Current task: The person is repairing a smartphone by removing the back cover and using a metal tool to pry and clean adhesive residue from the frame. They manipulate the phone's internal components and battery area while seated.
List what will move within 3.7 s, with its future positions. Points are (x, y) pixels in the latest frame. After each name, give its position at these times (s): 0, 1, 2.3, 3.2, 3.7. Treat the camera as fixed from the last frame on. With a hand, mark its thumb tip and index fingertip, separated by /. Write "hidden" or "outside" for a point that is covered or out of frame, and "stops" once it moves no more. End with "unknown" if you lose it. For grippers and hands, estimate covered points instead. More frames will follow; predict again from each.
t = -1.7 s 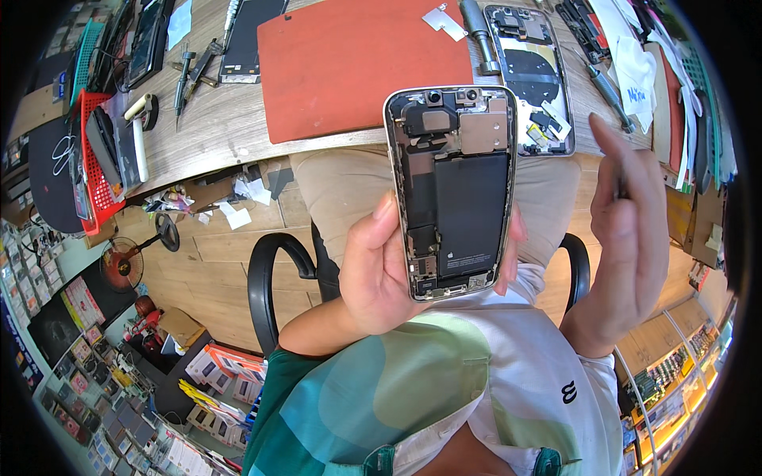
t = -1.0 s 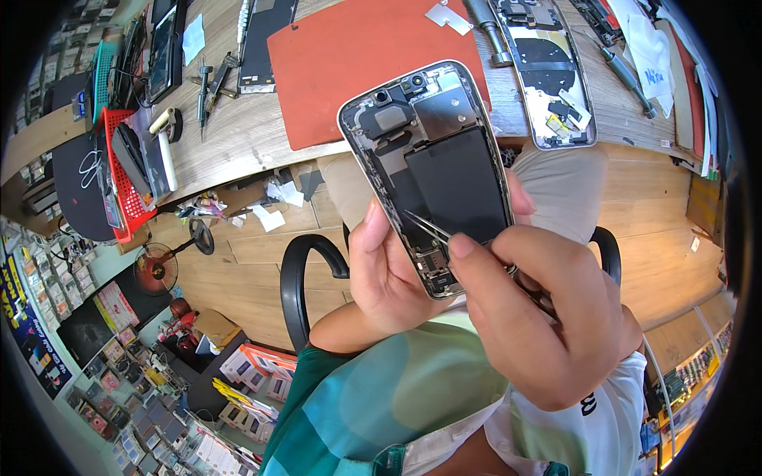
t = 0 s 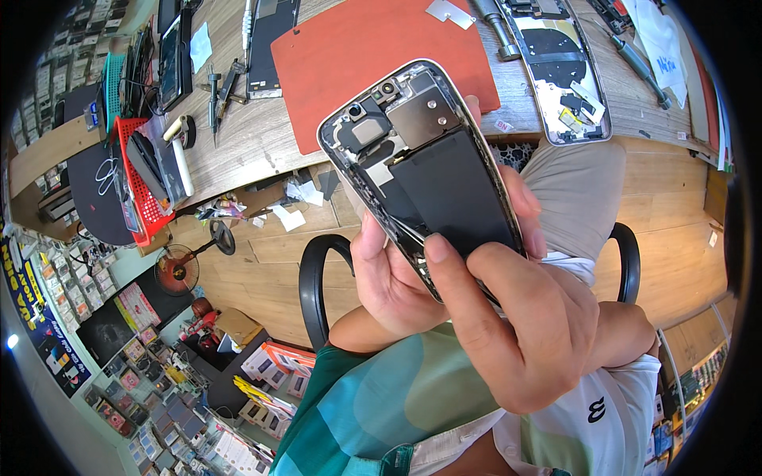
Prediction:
opened smartphone with black battery: (426, 184) (425, 182) (304, 21) stops
left hand: (338, 208)/(457, 105) (341, 205)/(447, 98) (246, 51)/outside (240, 55)/outside (240, 55)/outside
right hand: (447, 280)/(440, 242) (450, 259)/(444, 244) unknown

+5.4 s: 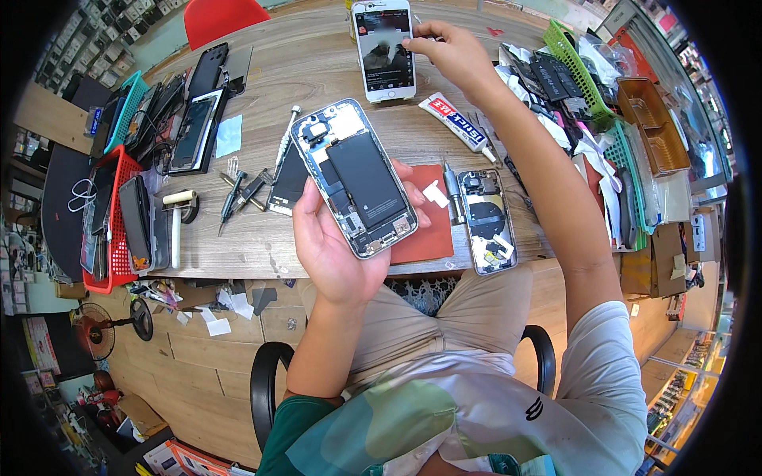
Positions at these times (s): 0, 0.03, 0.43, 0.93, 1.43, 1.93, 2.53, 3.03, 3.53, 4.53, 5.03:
opened smartphone with black battery: (355, 180) (355, 181) (354, 176) (353, 177) (371, 204) (411, 250) (405, 255) (399, 255) (398, 254) (394, 254) (390, 256)
metal tweezers: (429, 32) (429, 33) (435, 38) (435, 42) (515, 95) (482, 273) (432, 297) (421, 305) (416, 305) stops
left hand: (307, 180)/(374, 144) (307, 180)/(374, 145) (306, 176)/(370, 134) (305, 177)/(373, 142) (316, 199)/(394, 161) (351, 259)/(433, 221) (345, 269)/(436, 221) (341, 277)/(432, 228) (339, 279)/(428, 225) (337, 276)/(390, 202) (335, 276)/(386, 202)
right hand: (405, 44)/(410, 37) (406, 46)/(411, 38) (409, 50)/(414, 36) (411, 56)/(414, 41) (511, 117)/(502, 92) (487, 287)/(484, 254) (442, 306)/(439, 285) (429, 311)/(427, 289) (423, 314)/(423, 293) (422, 312)/(421, 292) (417, 308)/(417, 288)

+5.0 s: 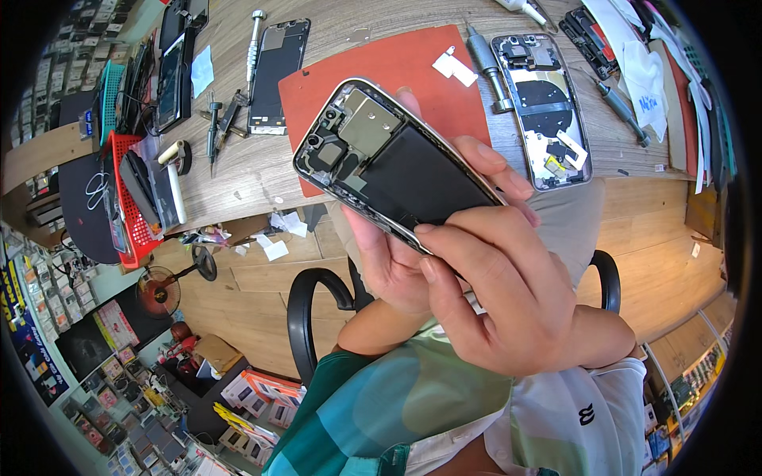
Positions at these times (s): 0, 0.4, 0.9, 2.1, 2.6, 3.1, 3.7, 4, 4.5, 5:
opened smartphone with black battery: (399, 173) (401, 173) (399, 172) (399, 162) (389, 157) (388, 159) (386, 162) (388, 158) stops
metal tweezers: (427, 250) (430, 251) (429, 250) (450, 254) (428, 235) (419, 231) stops
left hand: (325, 211)/(380, 95) (321, 215)/(382, 97) (325, 211)/(380, 95) (294, 176)/(386, 65) (280, 179)/(377, 47) unknown
right hand: (439, 251)/(431, 227) (443, 256)/(435, 231) (439, 254)/(433, 227) (460, 269)/(460, 236) (458, 250)/(440, 224) (452, 251)/(430, 224) (449, 249)/(429, 224) (448, 249)/(428, 223) (442, 244)/(423, 219) (446, 245)/(428, 215)

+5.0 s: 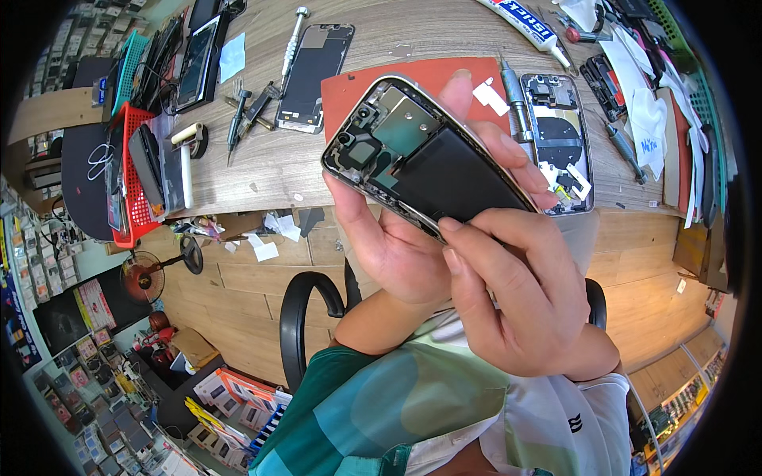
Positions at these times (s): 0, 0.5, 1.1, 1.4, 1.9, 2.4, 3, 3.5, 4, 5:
metal tweezers: (443, 234) (443, 234) (440, 233) (437, 240) (425, 255) (425, 260) stops
left hand: (310, 182)/(444, 67) (310, 182)/(444, 68) (312, 183)/(441, 70) (309, 185)/(434, 71) (329, 178)/(403, 63) (351, 178)/(403, 60) (359, 183)/(408, 60) (352, 177)/(407, 62) (343, 181)/(409, 61) (345, 181)/(411, 61)
right hand: (466, 255)/(458, 225) (464, 255)/(459, 223) (461, 255)/(456, 224) (450, 258)/(447, 232) (430, 272)/(427, 264) (429, 275)/(427, 274) stops

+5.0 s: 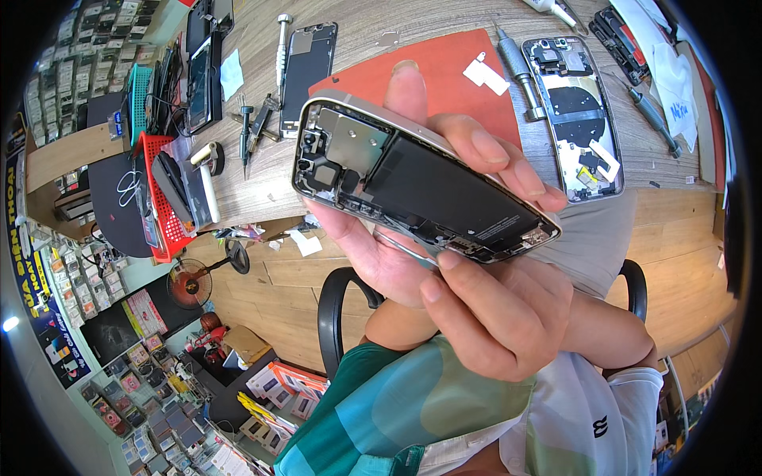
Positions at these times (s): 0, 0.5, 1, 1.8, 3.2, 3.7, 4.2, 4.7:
opened smartphone with black battery: (420, 182) (421, 168) (426, 159) (504, 209) (466, 192) (457, 182) (446, 189) (454, 188)
metal tweezers: (433, 267) (482, 244) (508, 237) (534, 228) (535, 242) (513, 240) (500, 255) (493, 259)
left hand: (327, 198)/(370, 58) (295, 206)/(403, 50) (305, 192)/(437, 51) (386, 142)/(523, 114) (354, 158)/(504, 110) (339, 175)/(484, 98) (321, 218)/(487, 107) (322, 224)/(476, 99)
right hand: (438, 280)/(434, 284) (492, 266)/(507, 249) (540, 262)/(541, 241) (565, 250)/(552, 217) (540, 273)/(540, 252) (514, 252)/(518, 232) (495, 263)/(511, 239) (488, 270)/(504, 247)

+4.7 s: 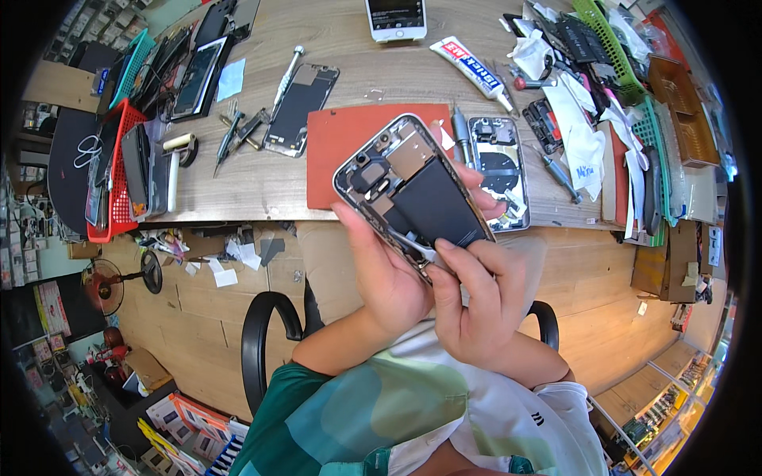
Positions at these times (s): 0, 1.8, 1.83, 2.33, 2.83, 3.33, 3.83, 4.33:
opened smartphone with black battery: (414, 196) (416, 202) (417, 203) (415, 199) (404, 206) (396, 217) stops
metal tweezers: (432, 256) (434, 260) (434, 260) (433, 257) (426, 273) (416, 282) stops
left hand: (308, 212)/(439, 144) (305, 220)/(439, 141) (304, 219)/(438, 139) (303, 216)/(435, 134) (287, 224)/(406, 123) (272, 239)/(392, 116) stops
right hand: (426, 269)/(443, 243) (424, 271)/(446, 244) (423, 271)/(446, 244) (424, 269)/(444, 243) (429, 283)/(442, 259) (421, 294)/(437, 271) stops

